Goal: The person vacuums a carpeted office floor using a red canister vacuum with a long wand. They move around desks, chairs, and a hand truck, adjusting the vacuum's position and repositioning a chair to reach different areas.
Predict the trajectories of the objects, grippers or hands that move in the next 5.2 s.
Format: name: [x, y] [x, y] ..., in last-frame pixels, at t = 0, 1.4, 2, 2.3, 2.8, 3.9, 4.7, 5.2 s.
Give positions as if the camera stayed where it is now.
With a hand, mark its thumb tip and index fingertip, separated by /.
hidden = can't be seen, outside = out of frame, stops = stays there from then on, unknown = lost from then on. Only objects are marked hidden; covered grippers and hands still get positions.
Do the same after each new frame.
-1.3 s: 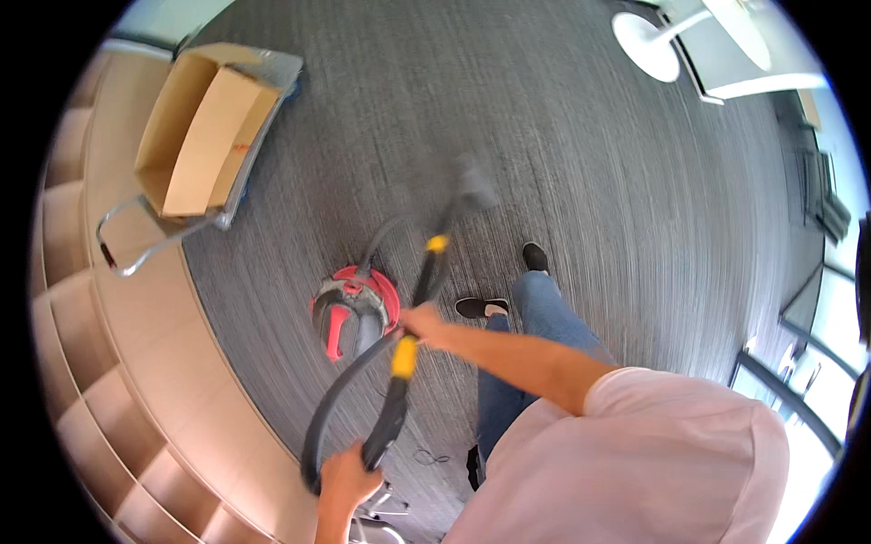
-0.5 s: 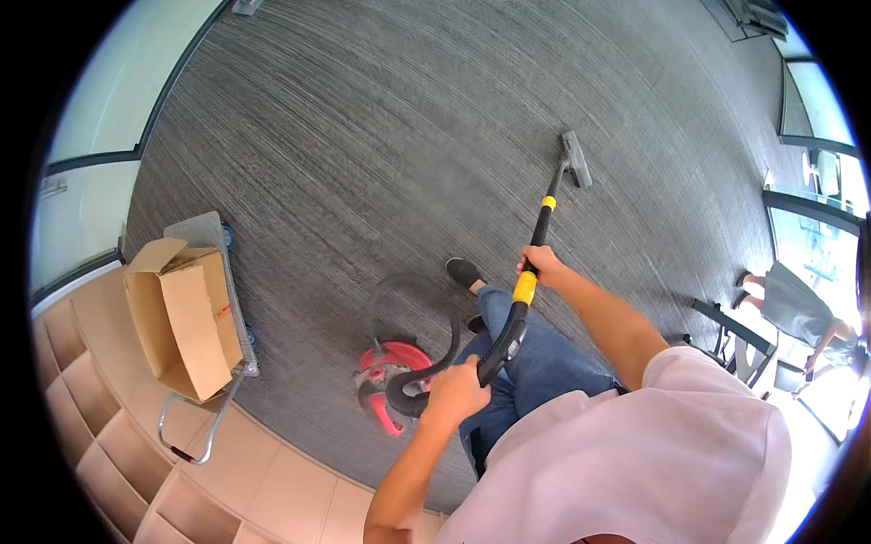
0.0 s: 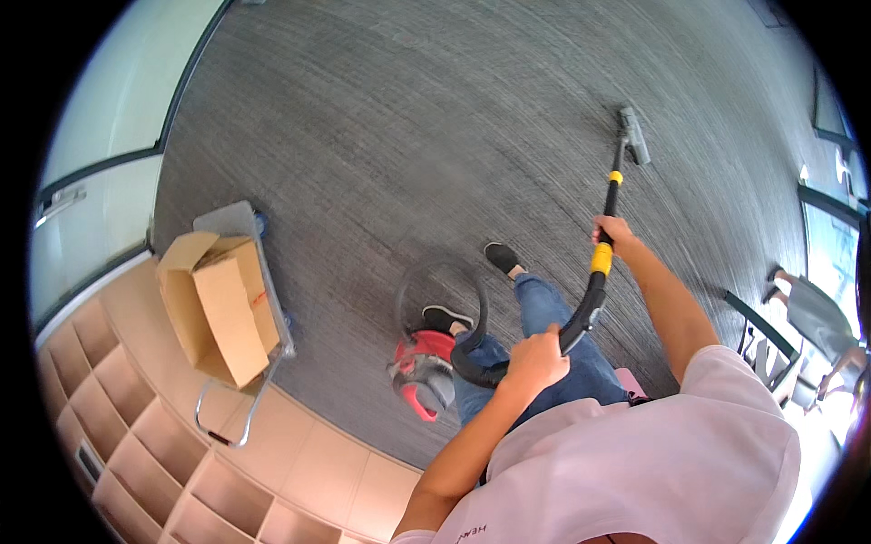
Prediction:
black and yellow vacuum wand: [607, 220] [401, 368] [375, 376] [388, 438] [338, 382] [424, 395] [619, 388] [566, 413]
left hand: [562, 357]/[551, 336] [363, 482]/[358, 472] [421, 486]/[420, 487] [428, 528]/[426, 529] [406, 458]/[407, 455] [470, 489]/[477, 475] [544, 457]/[539, 446] [487, 537]/[482, 524]
right hand: [594, 220]/[597, 224] [389, 373]/[401, 378] [377, 373]/[391, 373] [388, 445]/[405, 437] [370, 367]/[369, 362] [428, 383]/[438, 372] [600, 367]/[595, 369] [542, 432]/[533, 427]

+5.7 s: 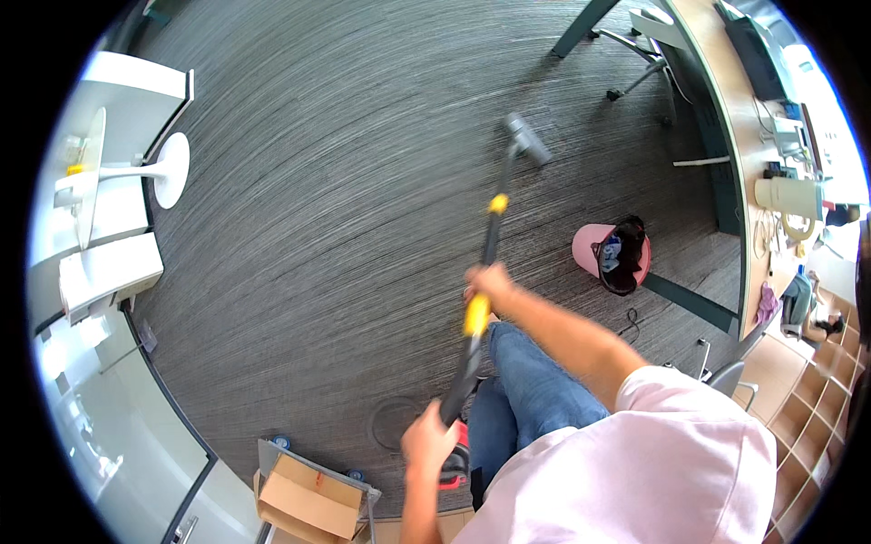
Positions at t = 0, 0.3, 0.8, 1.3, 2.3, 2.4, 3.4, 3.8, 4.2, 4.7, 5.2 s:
black and yellow vacuum wand: [487, 261] [367, 390] [329, 179] [263, 309] [197, 178] [190, 143] [158, 127] [191, 183] [182, 112] [236, 273] [221, 343]
left hand: [460, 421]/[446, 410] outside [367, 344]/[353, 334] [320, 451]/[319, 443] [210, 259]/[219, 271] [205, 206]/[214, 218] [160, 113]/[165, 128] [158, 130]/[165, 149] [177, 122]/[186, 130] [243, 355]/[257, 368] [255, 359]/[272, 364]
right hand: [472, 273]/[476, 282] [360, 416]/[377, 410] [339, 199]/[344, 205] [272, 333]/[286, 333] [201, 200]/[209, 199] [198, 160]/[203, 159] [164, 137]/[174, 131] [191, 191]/[204, 181] [197, 119]/[203, 117] [257, 285]/[269, 271] [249, 344]/[250, 340]

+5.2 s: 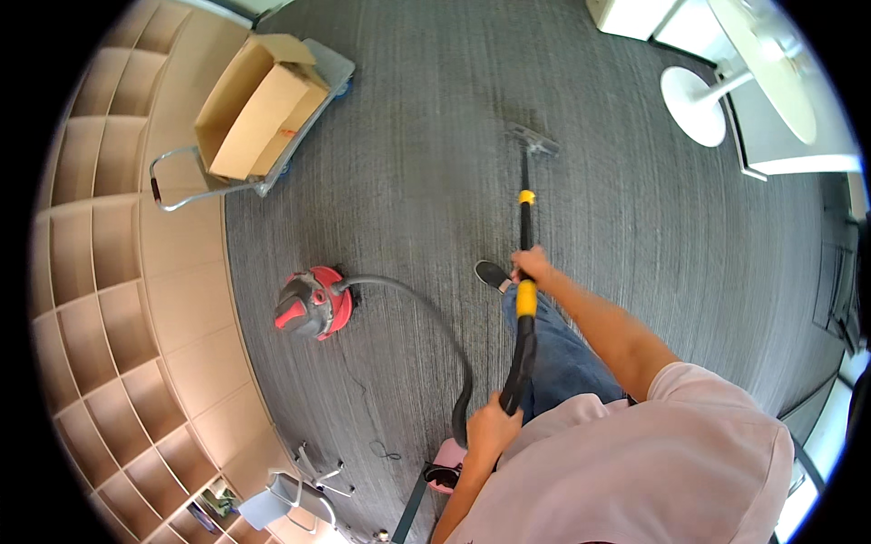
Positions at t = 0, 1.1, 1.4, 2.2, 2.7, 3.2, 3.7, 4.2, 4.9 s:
black and yellow vacuum wand: [527, 248] [354, 404] [366, 346] [244, 355] [317, 429] [327, 447] [317, 479] [312, 512] [353, 521]
left hand: [512, 413]/[497, 402] [355, 524]/[356, 516] [352, 460]/[352, 447] [265, 430]/[267, 429] [354, 494]/[362, 496] [355, 487]/[364, 486] [333, 504]/[348, 504] [293, 497]/[304, 499] [327, 500]/[333, 497]
right hand: [507, 261]/[510, 268] [361, 409]/[367, 410] [393, 323]/[395, 329] [258, 360]/[261, 360] [330, 443]/[336, 432] [344, 443]/[347, 437] [271, 408]/[274, 403] [223, 397]/[226, 394] [254, 468]/[255, 464]

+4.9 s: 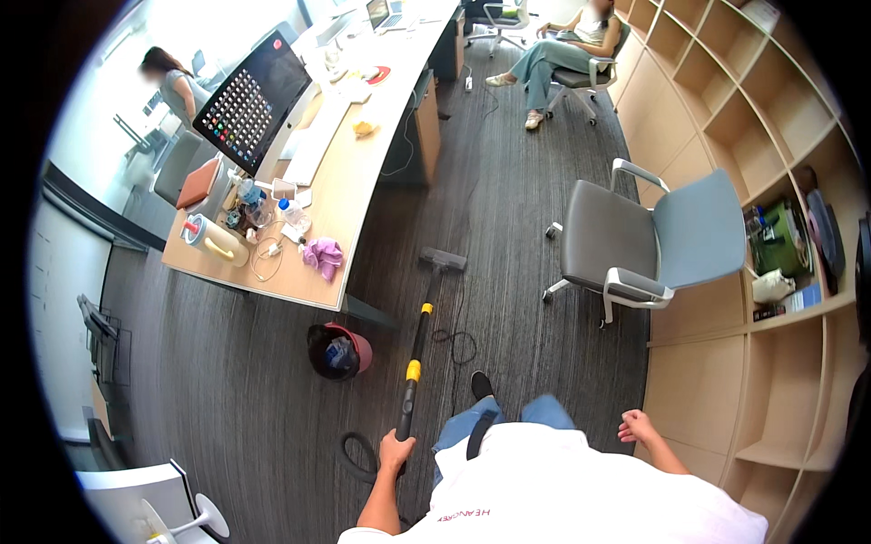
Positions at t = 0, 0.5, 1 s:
black and yellow vacuum wand: [419, 343] [436, 297] [461, 325]
grey office chair with blue backrest: [640, 242] [637, 232] [622, 200]
left hand: [411, 443]/[404, 442] [466, 386]/[463, 396] [522, 390]/[518, 399]
right hand: [626, 417]/[624, 418] [599, 284]/[602, 289] [529, 305]/[531, 311]

